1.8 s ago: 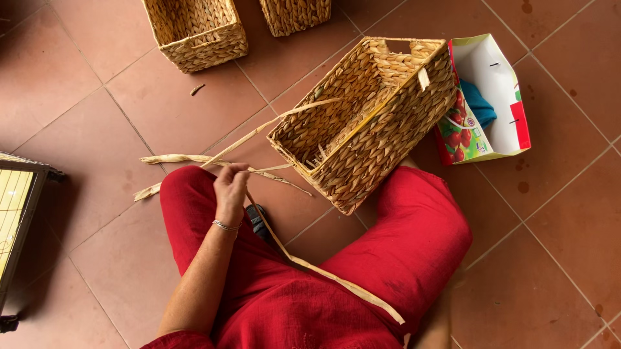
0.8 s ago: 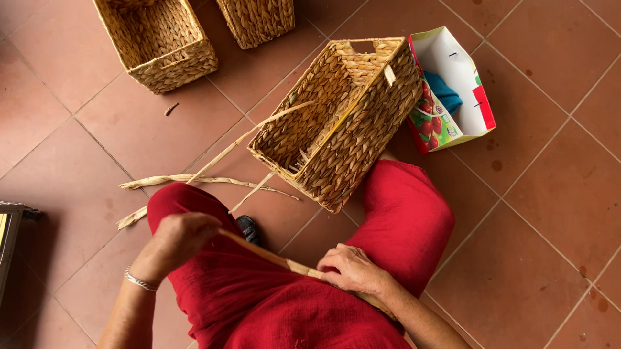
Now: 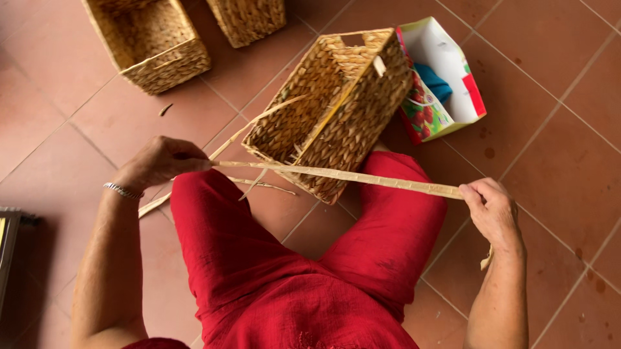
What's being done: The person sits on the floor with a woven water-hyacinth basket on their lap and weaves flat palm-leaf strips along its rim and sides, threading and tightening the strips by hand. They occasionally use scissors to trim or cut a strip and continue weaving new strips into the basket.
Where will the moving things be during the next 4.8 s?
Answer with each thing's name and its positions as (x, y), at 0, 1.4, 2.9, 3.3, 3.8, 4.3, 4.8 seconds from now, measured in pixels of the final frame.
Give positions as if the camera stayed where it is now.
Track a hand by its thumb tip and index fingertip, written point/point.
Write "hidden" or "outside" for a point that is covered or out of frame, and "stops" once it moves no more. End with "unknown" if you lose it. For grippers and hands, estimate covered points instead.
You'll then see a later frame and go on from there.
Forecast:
rectangular woven basket with unfinished rim: (330, 114) (341, 124) (324, 177) stops
long flat palm-leaf strip: (349, 176) (452, 183) (400, 145) (399, 143) (400, 141) stops
left hand: (206, 166)/(206, 163) (340, 140)/(335, 135) (338, 132)/(338, 133) (339, 136)/(341, 134) (343, 137)/(346, 137) (345, 142)/(343, 144) (344, 138)/(346, 136)
right hand: (462, 188)/(465, 190) (387, 185)/(389, 184) (372, 150)/(373, 151) (366, 146)/(366, 146) (364, 146)/(364, 148) (357, 137)/(358, 142) (352, 137)/(356, 141)

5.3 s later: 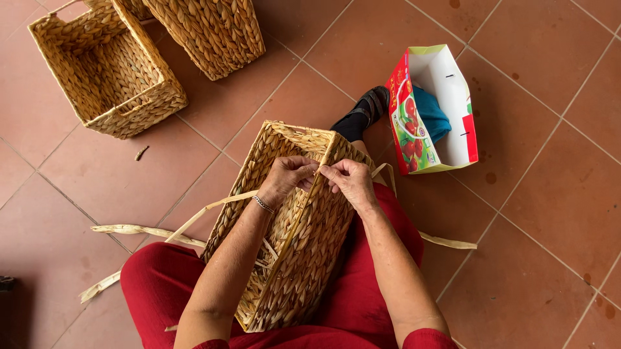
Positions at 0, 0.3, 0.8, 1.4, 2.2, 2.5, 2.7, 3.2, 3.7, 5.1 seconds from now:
long flat palm-leaf strip: (389, 169) (384, 180) (386, 179) (402, 223) (329, 256) (327, 195) (311, 181) (255, 175) (233, 159) (167, 201)
left hand: (315, 165)/(318, 166) (300, 158)/(305, 162) (319, 185)/(318, 177) (320, 173)/(312, 177) (314, 164)/(315, 170) (298, 152)/(309, 163) (276, 152)/(282, 155) (180, 151)/(193, 154) (167, 145)/(174, 153) unknown
right hand: (322, 167)/(326, 173) (328, 174)/(331, 176) (322, 173)/(331, 176) (337, 200)/(349, 206) (323, 231)/(318, 240) (321, 178)/(327, 177) (323, 174)/(326, 174) (327, 173)/(330, 174) (329, 172)/(333, 173) (332, 179)/(333, 176)

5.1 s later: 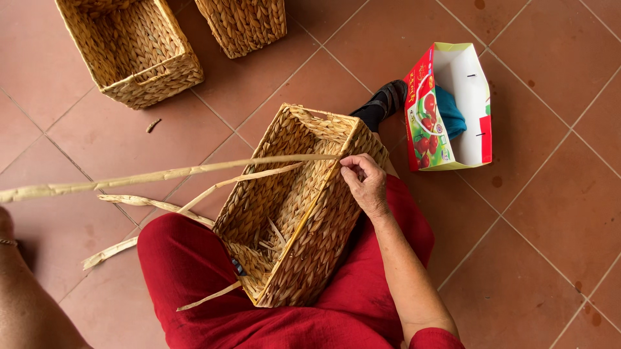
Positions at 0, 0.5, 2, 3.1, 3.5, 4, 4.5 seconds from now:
long flat palm-leaf strip: (170, 174) (216, 59) (284, 12) (339, 12) (262, 39) (311, 113) (422, 240)
right hand: (343, 168)/(344, 165) (339, 165)/(342, 165) (338, 167)/(342, 166) (335, 171)/(342, 167) (335, 173)/(342, 170) (404, 212)/(404, 215) (533, 307)/(533, 312)

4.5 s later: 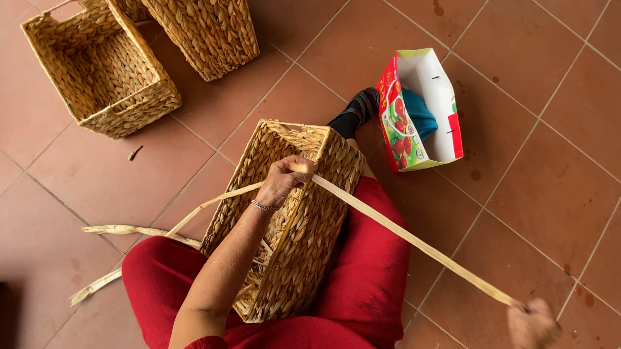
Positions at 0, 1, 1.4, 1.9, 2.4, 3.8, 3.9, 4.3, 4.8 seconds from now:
long flat palm-leaf strip: (408, 236) (347, 205) (342, 213) (323, 239) (287, 200) (139, 189) (141, 178) (249, 109) (225, 115)
left hand: (311, 173)/(310, 169) (305, 176)/(304, 175) (308, 176)/(304, 173) (309, 178)/(309, 175) (234, 155)/(250, 163) (48, 197)/(40, 195) (97, 175)/(99, 178) (294, 171)/(293, 170) (282, 161)/(288, 165)
right hand: (522, 291)/(522, 295) (341, 203)/(354, 210) (343, 214)/(345, 228) (312, 203)/(306, 207) (310, 172)/(313, 171) (321, 177)/(314, 152) stops

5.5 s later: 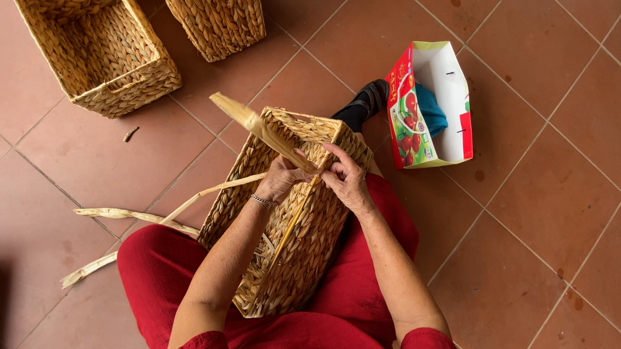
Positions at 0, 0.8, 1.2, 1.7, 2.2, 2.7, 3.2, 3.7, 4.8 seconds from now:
long flat palm-leaf strip: (247, 118) (254, 88) (256, 83) (270, 77) (268, 91) (286, 59) (359, 208) (411, 268) (336, 235)
left hand: (314, 169)/(309, 157) (314, 167)/(311, 158) (316, 169)/(314, 159) (313, 169)/(313, 161) (315, 168)/(314, 161) (318, 168)/(314, 153) (316, 172)/(315, 163) (318, 166)/(313, 163) (313, 189)/(309, 177)
right hand: (322, 174)/(326, 144) (322, 174)/(328, 169) (324, 176)/(327, 170) (318, 182)/(322, 173) (320, 178)/(322, 169) (326, 180)/(329, 182) (457, 286)/(464, 290) (498, 315)/(510, 310) (341, 258)/(334, 255)

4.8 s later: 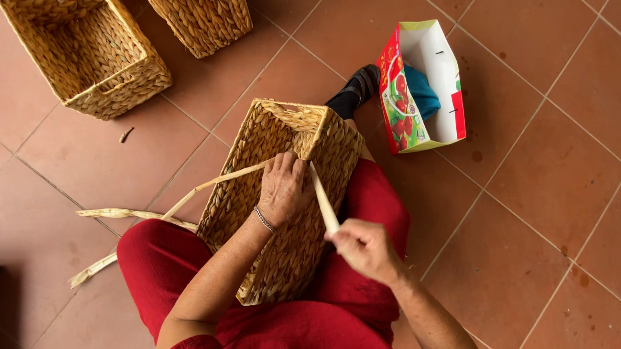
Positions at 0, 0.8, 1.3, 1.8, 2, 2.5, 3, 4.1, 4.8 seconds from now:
long flat palm-leaf strip: (330, 218) (197, 157) (133, 166) (147, 175) (132, 178) (238, 141) (226, 140) (261, 132) (261, 124)
left hand: (306, 175)/(302, 164) (159, 145)/(169, 146) (50, 162)/(12, 166) unknown
right hand: (335, 239)/(329, 238) (305, 156)/(307, 156) (313, 168)/(322, 132) (313, 170)/(323, 159) (312, 169)/(318, 166) (313, 169)/(319, 166) (314, 167)/(319, 164) (311, 168)/(318, 165) (317, 171)/(323, 170)

